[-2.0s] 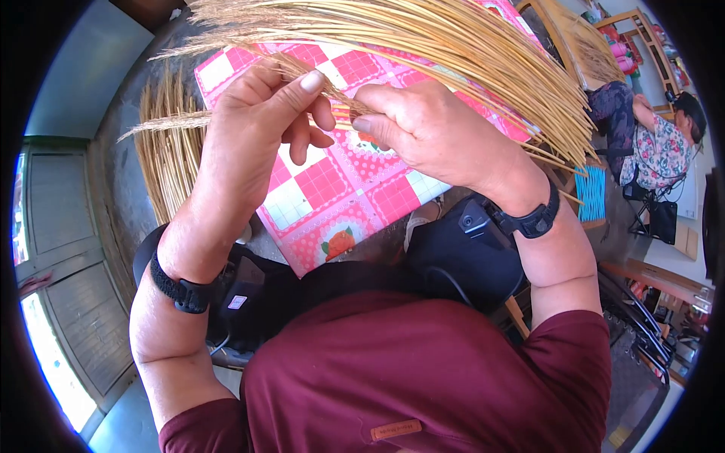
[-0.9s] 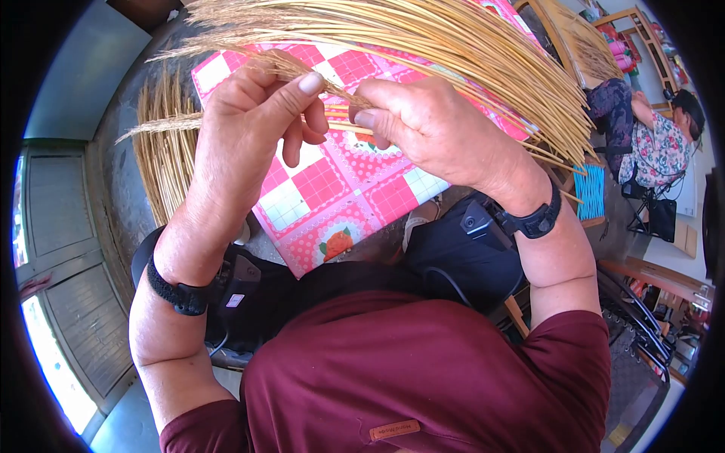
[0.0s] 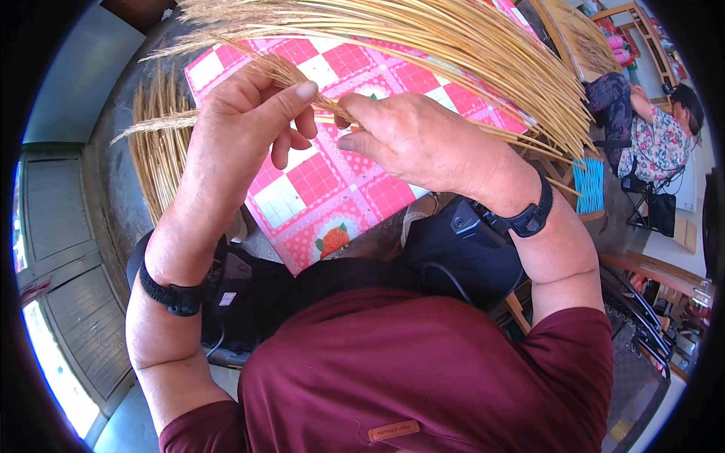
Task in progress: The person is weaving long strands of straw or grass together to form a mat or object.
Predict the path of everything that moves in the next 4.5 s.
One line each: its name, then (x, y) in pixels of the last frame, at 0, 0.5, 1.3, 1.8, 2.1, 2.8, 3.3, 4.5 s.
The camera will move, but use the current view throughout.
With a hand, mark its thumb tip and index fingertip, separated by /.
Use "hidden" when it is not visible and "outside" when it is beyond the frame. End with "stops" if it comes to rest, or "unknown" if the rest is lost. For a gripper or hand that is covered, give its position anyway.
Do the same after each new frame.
reed stalk with feathery plume: (328, 105) (340, 129) (338, 144) (339, 143) (324, 107) (341, 21) (314, 41) outside
left hand: (307, 83)/(311, 96) (329, 116)/(328, 122) (330, 132)/(329, 136) (326, 132)/(329, 134) (297, 77)/(295, 59) unknown
right hand: (348, 144)/(356, 123) (360, 155)/(368, 139) (361, 161)/(364, 151) (361, 159)/(366, 149) (351, 131)/(357, 123) (356, 37)/(361, 41) (335, 57)/(328, 46) (322, 46)/(338, 9)

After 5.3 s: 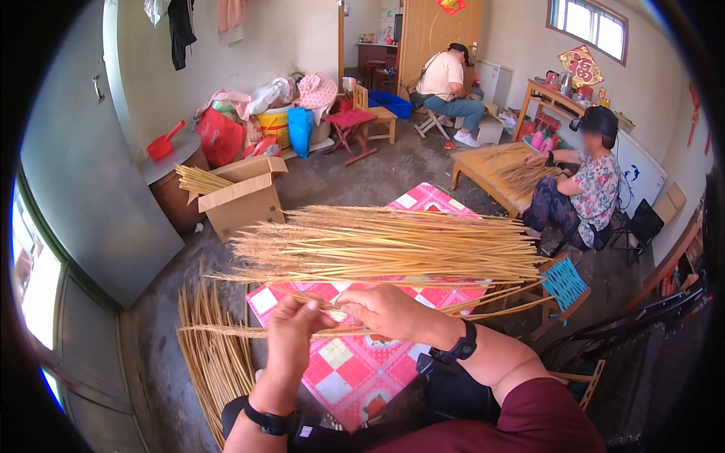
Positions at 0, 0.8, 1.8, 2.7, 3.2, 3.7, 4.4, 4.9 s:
reed stalk with feathery plume: (331, 306) (354, 295) (351, 293) (347, 298) (352, 300) (352, 304) (353, 306) (353, 310)
left hand: (312, 300)/(318, 299) (340, 299)/(345, 298) (334, 294)/(333, 292) (326, 298)/(330, 299) (344, 303)/(344, 299) (341, 304)/(344, 304) stops
right hand: (346, 310)/(346, 307) (363, 293)/(365, 300) (364, 297)/(367, 298) (363, 300)/(365, 300) (365, 302)/(367, 302) (364, 307)/(365, 305) (364, 309)/(366, 307) (361, 314)/(364, 313)

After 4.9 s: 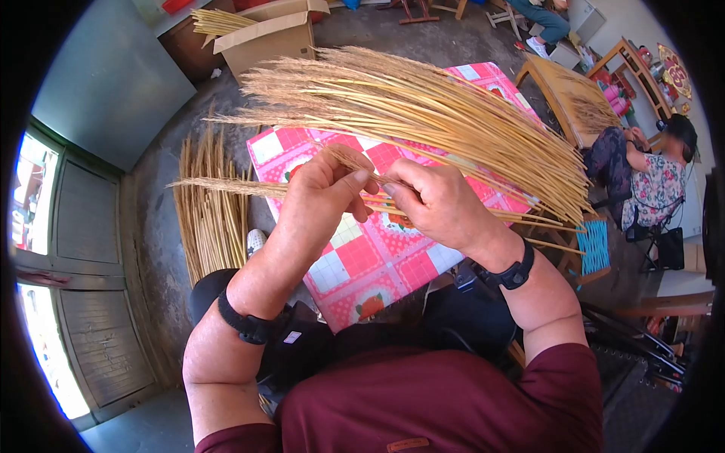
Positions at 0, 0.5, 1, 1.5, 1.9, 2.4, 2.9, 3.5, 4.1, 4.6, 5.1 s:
reed stalk with feathery plume: (378, 178) (379, 179) (383, 179) (383, 181) (382, 190) (384, 178) (379, 182) (377, 172) (372, 161) (369, 168) (384, 188)
left hand: (364, 173)/(369, 168) (365, 174)/(372, 170) (371, 178)/(376, 164) (375, 180)/(383, 165) (382, 192)/(393, 186) (411, 226)/(416, 222) (425, 229)/(428, 224) (401, 181)/(414, 186) (316, 127)/(342, 135) (330, 136)/(351, 148) (375, 172)/(382, 174)
right hand: (390, 188)/(395, 187) (390, 189)/(392, 189) (393, 188)/(394, 193) (393, 192)/(393, 189) (392, 199)/(396, 196) (394, 189)/(394, 199) (393, 197)/(391, 189) (387, 200)/(386, 175) (392, 188)/(389, 160) (394, 190)/(381, 169) (395, 209)/(394, 195)

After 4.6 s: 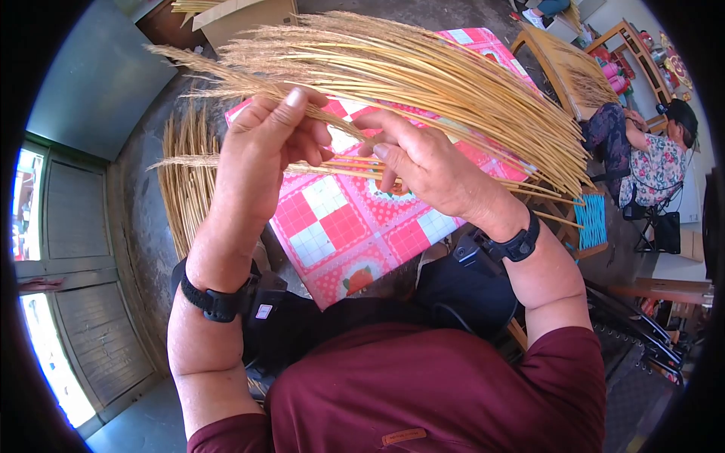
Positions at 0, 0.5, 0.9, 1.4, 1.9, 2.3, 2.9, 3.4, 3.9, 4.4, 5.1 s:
reed stalk with feathery plume: (346, 127) (365, 149) (367, 152) (358, 124) (368, 120) (380, 109) (373, 122) (380, 126) (379, 127) (378, 123) (371, 157)
left hand: (298, 92)/(324, 105) (353, 131)/(363, 133) (359, 132)/(366, 137) (326, 99)/(336, 124) (329, 102)/(345, 125) (323, 98)/(345, 118) (309, 95)/(321, 117) (328, 107)/(344, 127) (319, 99)/(334, 111) (336, 113)/(350, 120) (351, 126)/(362, 134)
right hand: (376, 151)/(362, 129) (379, 174)/(378, 158) (380, 177)/(376, 157) (379, 142)/(377, 130) (396, 133)/(388, 131) (408, 124)/(403, 118) (403, 138)/(396, 131) (409, 141)/(403, 131) (404, 139)/(401, 133) (400, 135)/(398, 127) (386, 173)/(387, 163)

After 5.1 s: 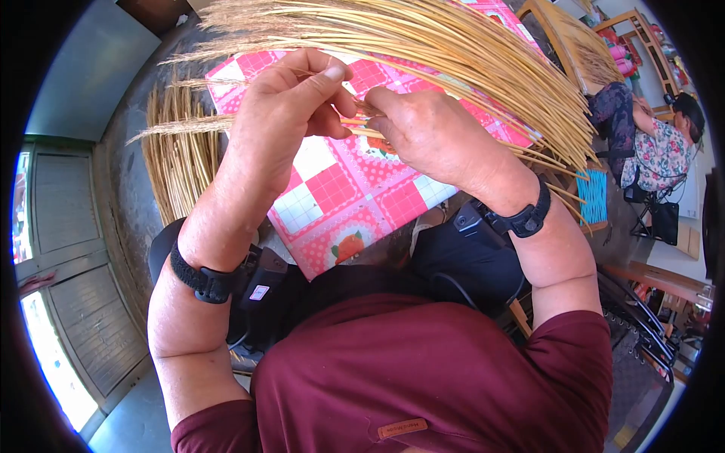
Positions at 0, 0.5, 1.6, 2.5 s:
reed stalk with feathery plume: (360, 106) (359, 119) (374, 58) (369, 63)
left hand: (336, 67)/(349, 78) (354, 82)/(364, 92) (262, 28)/(245, 29) (189, 29)/(217, 26)
right hand: (379, 126)/(380, 115) (388, 138)/(372, 123) (404, 82)/(407, 74) (396, 85)/(394, 71)

